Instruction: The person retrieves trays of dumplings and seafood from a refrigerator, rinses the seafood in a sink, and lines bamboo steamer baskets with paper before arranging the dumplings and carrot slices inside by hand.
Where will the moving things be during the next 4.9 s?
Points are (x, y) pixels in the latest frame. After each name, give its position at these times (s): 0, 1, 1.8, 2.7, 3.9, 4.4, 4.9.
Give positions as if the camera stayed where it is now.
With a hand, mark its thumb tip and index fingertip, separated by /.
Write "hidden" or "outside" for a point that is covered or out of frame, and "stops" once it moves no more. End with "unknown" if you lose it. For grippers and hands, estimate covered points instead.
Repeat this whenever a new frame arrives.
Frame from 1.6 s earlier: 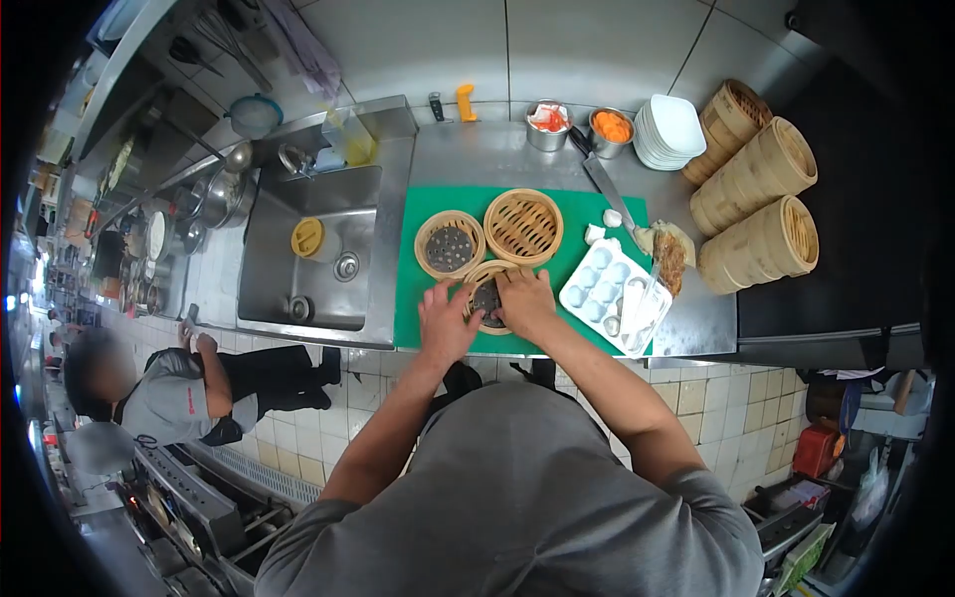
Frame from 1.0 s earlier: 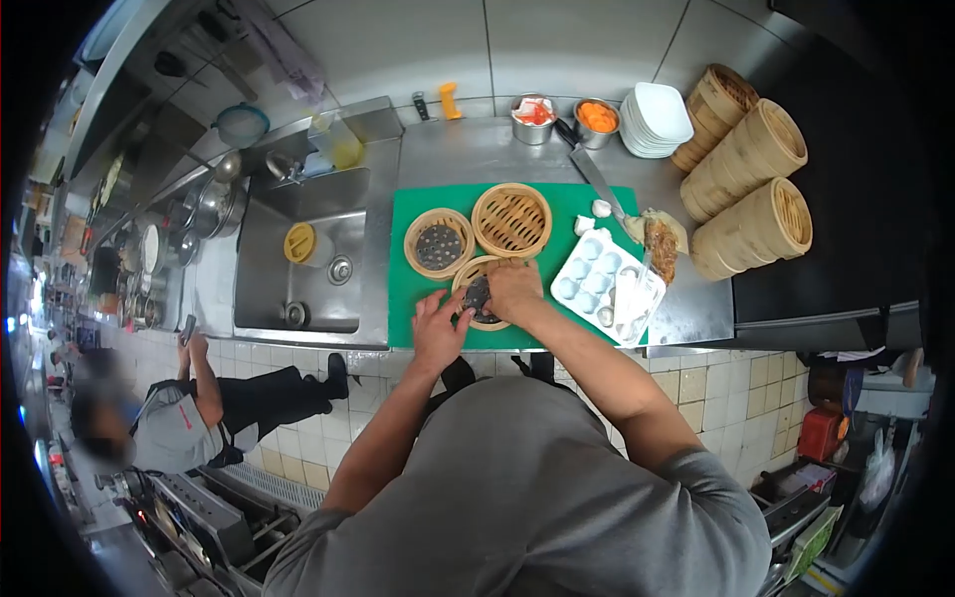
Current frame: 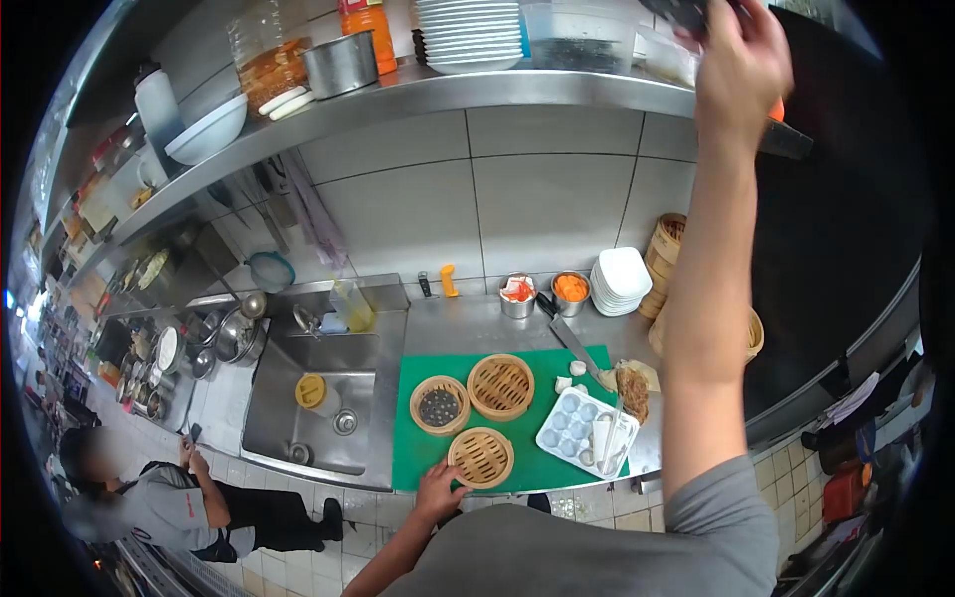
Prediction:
pale bamboo steamer basket: (480, 458) (691, 356) (747, 323) stops
brown bamboo steamer basket: (500, 387) (500, 387) (500, 387) (508, 403) (470, 447) (476, 437) (476, 437)
dark brown bamboo steamer basket: (673, 233) (673, 233) (673, 233) (678, 211) (501, 375) stops
left hand: (469, 490)/(461, 473) (670, 382)/(675, 354) (494, 417)/(488, 395) (499, 441)/(488, 419) (446, 471)/(444, 454) unknown
right hand: outside (699, 408)/(735, 364) (678, 406)/(676, 392) (657, 240)/(671, 232) outside unknown

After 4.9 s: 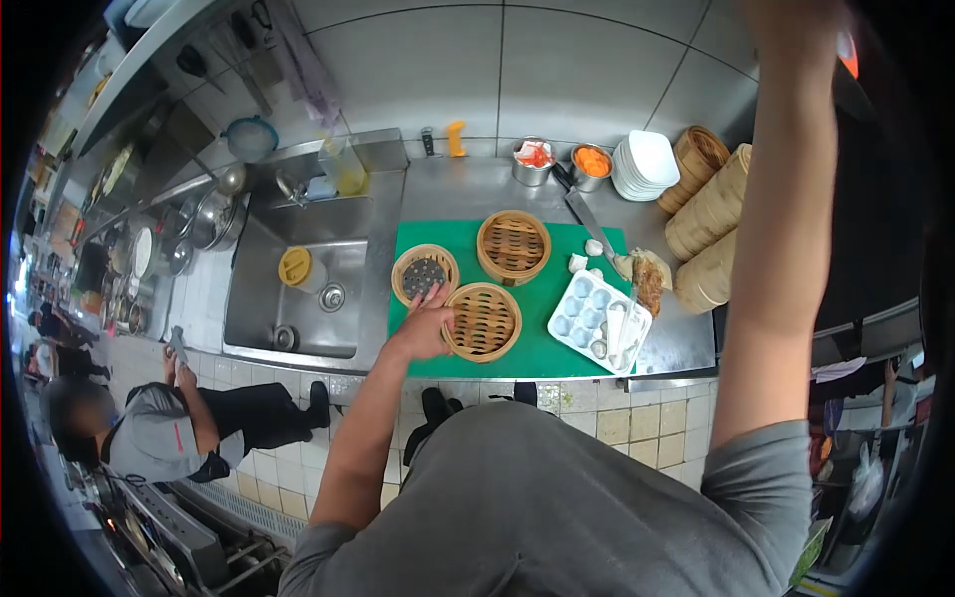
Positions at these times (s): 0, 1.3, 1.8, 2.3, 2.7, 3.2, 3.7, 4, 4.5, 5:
round white paper liner: (621, 328) (539, 335) (493, 335) (517, 312) (494, 324) (492, 323) (497, 314) stops

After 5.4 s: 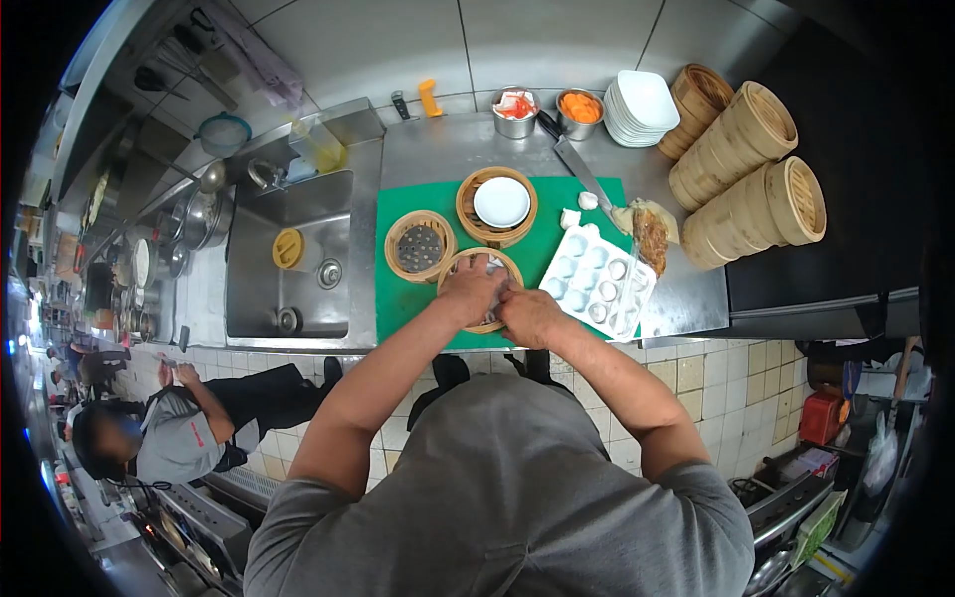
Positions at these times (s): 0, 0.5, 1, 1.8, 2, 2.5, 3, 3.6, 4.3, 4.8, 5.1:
white plastic dumpling tray: (597, 284) (597, 284) (597, 284) (597, 284) (597, 284) (592, 278) (596, 298) (596, 322) (584, 336) (605, 345) (609, 342)
clear plastic film: (631, 285) (631, 285) (631, 285) (631, 285) (631, 285) (631, 288) (657, 276) (639, 293) (608, 285) (592, 299) (599, 301)
left hand: (482, 311)/(502, 273) (487, 311)/(502, 279) (487, 315)/(501, 272) (484, 314)/(498, 283) (481, 311)/(495, 284) (551, 318)/(565, 299) (614, 273)/(621, 253) (594, 280)/(589, 277) (562, 306)/(552, 303) (579, 307)/(575, 307) (585, 306)/(578, 305)
right hand: (507, 335)/(504, 318) (511, 332)/(497, 315) (513, 330)/(501, 312) (509, 326)/(499, 315) (508, 328)/(498, 315) (622, 283)/(632, 276) (656, 286)/(657, 289) (641, 296)/(624, 289) (625, 344)/(631, 333) (647, 282)/(644, 252) (643, 308)/(644, 277)

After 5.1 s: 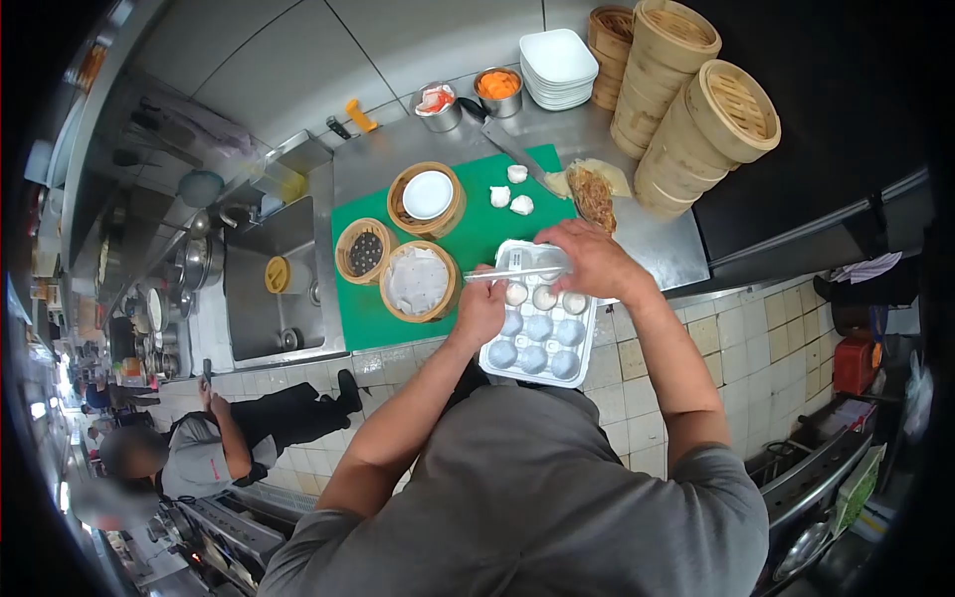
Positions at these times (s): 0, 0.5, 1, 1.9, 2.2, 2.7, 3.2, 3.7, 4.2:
white plastic dumpling tray: (540, 313) (537, 321) (533, 308) (521, 287) stops
white round dumpling: (516, 294) (516, 294) (516, 294) (502, 277) (501, 277) (499, 275) (400, 289) stops
white round dumpling: (575, 301) (575, 301) (575, 301) (552, 280) (550, 279) (552, 274) (420, 276) stops
white round dumpling: (545, 297) (545, 297) (545, 297) (545, 297) (545, 297) (545, 297) (545, 297) (523, 275) (524, 275)
white round dumpling: (519, 261) (519, 261) (519, 261) (519, 261) (519, 261) (519, 261) (519, 261) (519, 261) (501, 249)
left hand: (505, 280)/(501, 279) (500, 287)/(496, 286) (494, 282)/(489, 285) (498, 285)/(496, 250) (496, 292)/(499, 273) (491, 289)/(489, 265) (400, 298)/(389, 285) (470, 290)/(468, 263) (497, 267)/(501, 255)
right hand: (557, 271)/(549, 236) (573, 246)/(556, 255) (578, 253)/(549, 248) (557, 298)/(554, 273) (554, 295)/(553, 281) (552, 282)/(550, 264) (417, 289)/(413, 274) (526, 297)/(523, 274) (530, 291)/(525, 281)

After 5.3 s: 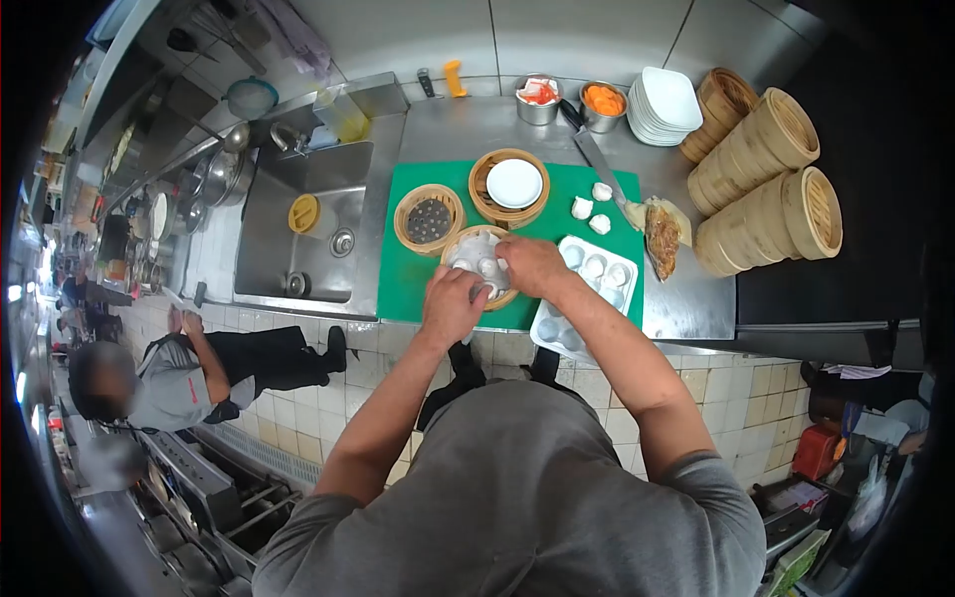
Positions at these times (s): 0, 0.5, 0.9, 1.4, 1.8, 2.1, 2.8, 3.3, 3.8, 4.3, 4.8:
white round dumpling: (595, 266) (595, 266) (598, 267) (597, 266) (596, 263) (596, 266) (603, 264) (588, 248) (470, 243) stops
white round dumpling: (616, 275) (617, 276) (614, 276) (613, 274) (613, 275) (612, 272) (612, 275) (614, 274) (609, 265) (590, 261) (507, 251)
left hand: (486, 292)/(480, 281) (567, 287)/(574, 268) (595, 282)/(602, 261) (594, 282)/(599, 269) (593, 270)/(600, 254) (593, 279)/(604, 263) (602, 277)/(604, 268) (595, 260)/(584, 242) (478, 250)/(468, 242) (481, 260)/(476, 246) (498, 279)/(496, 263)
right hand: (516, 269)/(507, 261) (624, 289)/(624, 268) (621, 293)/(624, 279) (624, 292)/(621, 278) (621, 284)/(621, 269) (619, 287)/(620, 270) (619, 288)/(622, 271) (619, 287)/(624, 269) (612, 276)/(617, 260) (590, 273)/(600, 256) (508, 256)/(515, 242)

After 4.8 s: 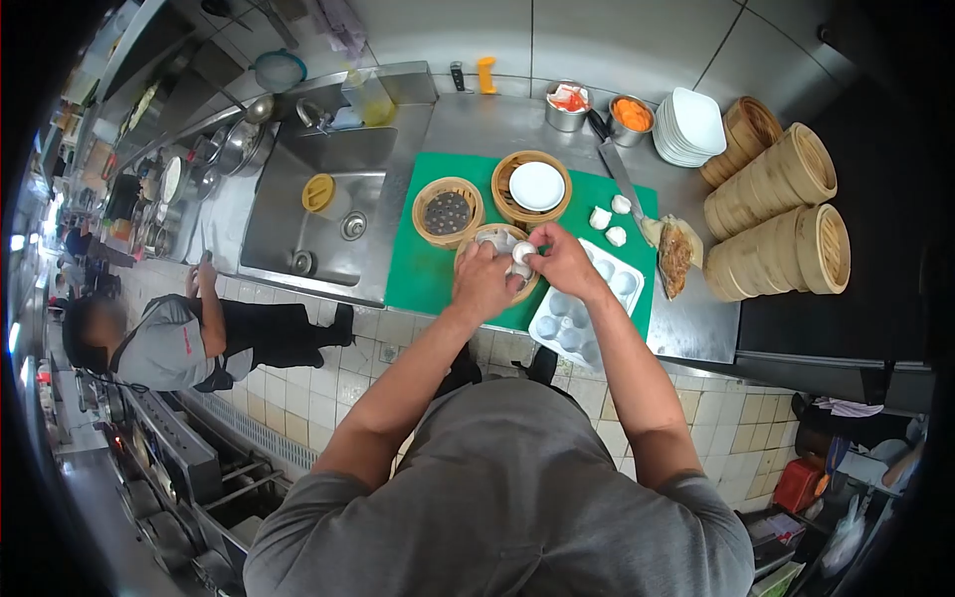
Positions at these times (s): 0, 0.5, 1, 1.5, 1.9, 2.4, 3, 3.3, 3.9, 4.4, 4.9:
white plastic dumpling tray: (586, 306) (586, 306) (586, 306) (586, 306) (586, 306) (582, 316) (664, 378) (659, 417) (509, 336) hidden hidden
white round dumpling: (524, 252) (502, 245) stops
left hand: (513, 279)/(513, 263) (477, 291)/(477, 283) (484, 271)/(484, 262) (503, 288)/(489, 279) (495, 286)/(486, 279) (504, 268)/(506, 258) (496, 284)/(499, 260) (425, 314)/(425, 295) (345, 394)/(341, 377) (419, 358)/(415, 343) (425, 320)/(422, 305)
right hand: (526, 257)/(534, 244) (503, 251)/(506, 238) (527, 242)/(520, 235) (523, 279)/(528, 266) (541, 279)/(552, 266) (609, 346)/(623, 351) (688, 399)/(690, 398) (658, 447)/(666, 441) (531, 349)/(540, 339) (577, 372)/(573, 371) (639, 190)/(637, 185)

